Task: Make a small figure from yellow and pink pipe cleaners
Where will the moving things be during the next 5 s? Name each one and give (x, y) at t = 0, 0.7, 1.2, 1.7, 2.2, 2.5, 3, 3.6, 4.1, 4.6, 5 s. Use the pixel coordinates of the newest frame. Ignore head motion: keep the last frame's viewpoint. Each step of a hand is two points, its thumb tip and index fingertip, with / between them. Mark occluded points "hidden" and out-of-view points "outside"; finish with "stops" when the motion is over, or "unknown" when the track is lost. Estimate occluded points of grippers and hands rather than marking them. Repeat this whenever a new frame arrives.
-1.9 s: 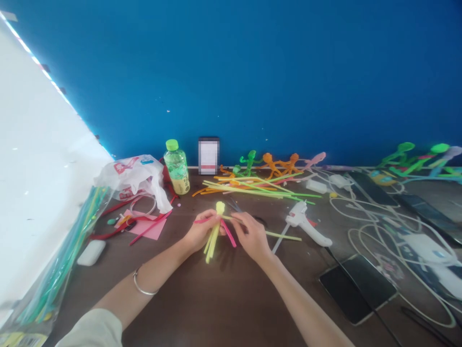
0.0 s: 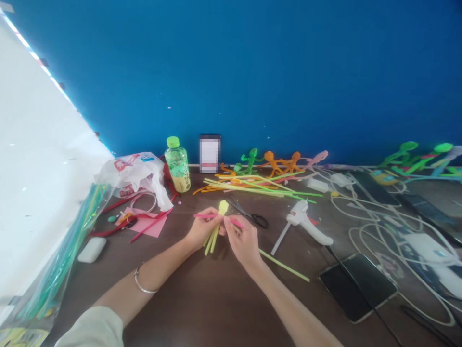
long yellow pipe cleaner: (265, 254) (266, 250) (267, 252) (281, 256) (276, 243) (278, 236) (280, 224) (274, 230) (253, 266) (245, 267) (235, 274)
left hand: (223, 215)/(221, 218) (220, 212)/(224, 217) (223, 215)/(227, 217) (222, 212)/(222, 218) (220, 210)/(221, 216) (222, 211)/(221, 216) (220, 212)/(220, 215) (220, 211)/(221, 217) (219, 210)/(222, 213) (215, 207)/(218, 214) (215, 210)/(216, 211)
right hand: (227, 219)/(225, 224) (232, 218)/(227, 220) (230, 217)/(227, 227) (231, 224)/(226, 222) (228, 224)/(223, 217) (226, 227)/(222, 219) (224, 223)/(221, 219) (225, 213)/(222, 214) (222, 212)/(226, 213) (220, 212)/(218, 215) (216, 220)/(213, 220)

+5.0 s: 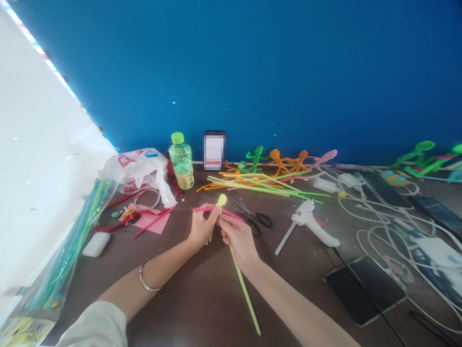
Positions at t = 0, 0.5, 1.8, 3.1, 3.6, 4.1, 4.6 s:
long yellow pipe cleaner: (239, 273) (277, 234) (241, 272) (243, 265) (275, 253) (281, 232) (227, 210)
right hand: (220, 219)/(217, 218) (233, 217)/(225, 215) (224, 215)/(227, 227) (224, 215)/(223, 221) (230, 224)/(228, 232) (237, 214)/(232, 215) (230, 210)/(231, 220)

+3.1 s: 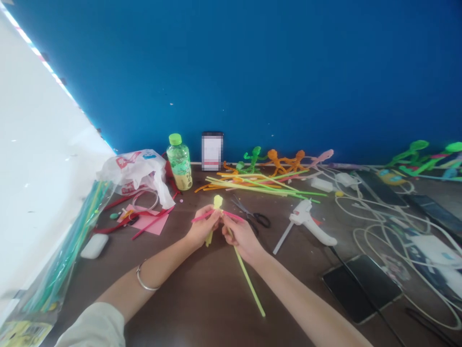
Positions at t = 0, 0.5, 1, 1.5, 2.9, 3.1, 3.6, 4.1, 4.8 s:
long yellow pipe cleaner: (242, 265) (273, 253) (279, 232) (226, 211) (227, 213) (224, 214) (228, 214) (227, 213) (233, 209)
left hand: (221, 209)/(219, 217) (219, 209)/(217, 208) (223, 211)/(221, 211) (222, 211)/(223, 212) (223, 214)/(221, 216) (222, 213)/(219, 212) (222, 213)/(218, 209) (223, 213)/(219, 212) (227, 217)/(221, 213)
right hand: (223, 215)/(222, 221) (229, 225)/(227, 232) (235, 214)/(230, 215) (229, 210)/(229, 221) (232, 212)/(232, 221) (225, 221)/(224, 234) (236, 216)/(231, 218) (230, 221)/(228, 229) (238, 208)/(235, 211)

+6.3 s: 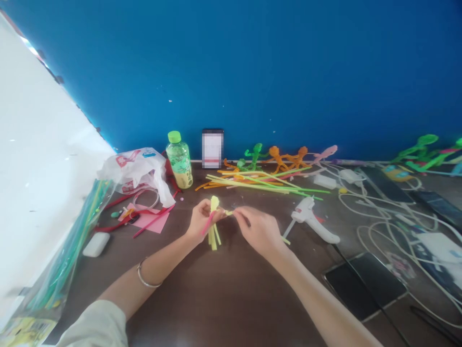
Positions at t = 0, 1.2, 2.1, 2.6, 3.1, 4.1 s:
long yellow pipe cleaner: (230, 213) (232, 211) (257, 259) (229, 218) (231, 213) (233, 216)
left hand: (224, 213)/(216, 210) (227, 217)/(216, 211) (229, 217)/(222, 211) (228, 218)/(217, 212) (228, 216)/(220, 213) (231, 222)/(218, 217)
right hand: (237, 213)/(234, 216) (237, 210)/(233, 214) (226, 219)/(226, 230) (234, 221)/(234, 229) (236, 216)/(231, 219) (236, 212)/(235, 218)

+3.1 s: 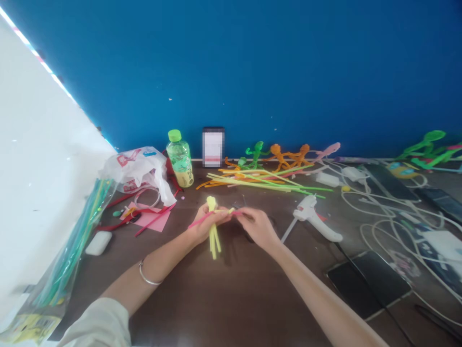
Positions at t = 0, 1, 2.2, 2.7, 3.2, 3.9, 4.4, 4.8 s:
left hand: (229, 214)/(220, 212) (231, 220)/(219, 215) (225, 211)/(211, 210) stops
right hand: (236, 214)/(232, 217) (237, 211)/(236, 216) (231, 222)/(227, 228) (241, 211)/(238, 216) (235, 223)/(232, 230) (230, 224)/(229, 236) (244, 212)/(241, 218) (234, 225)/(231, 233)

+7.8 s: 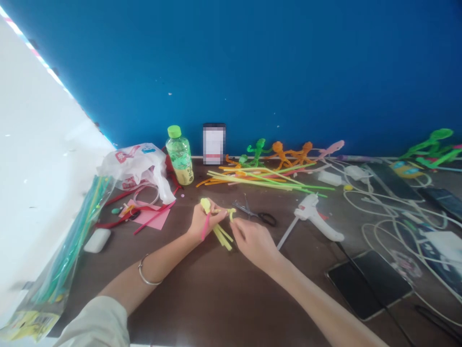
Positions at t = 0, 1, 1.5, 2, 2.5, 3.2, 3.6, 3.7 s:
left hand: (227, 212)/(213, 212) (226, 211)/(213, 212) (228, 215)/(212, 213) (232, 222)/(218, 218) (226, 212)/(210, 211) (232, 223)/(216, 218) (228, 213)/(215, 215) (228, 213)/(216, 215)
right hand: (235, 223)/(234, 231) (233, 220)/(232, 228) (231, 211)/(230, 221) (238, 222)/(239, 231) (231, 215)/(225, 225) (232, 207)/(233, 215) (231, 218)/(230, 230) (232, 222)/(230, 229)

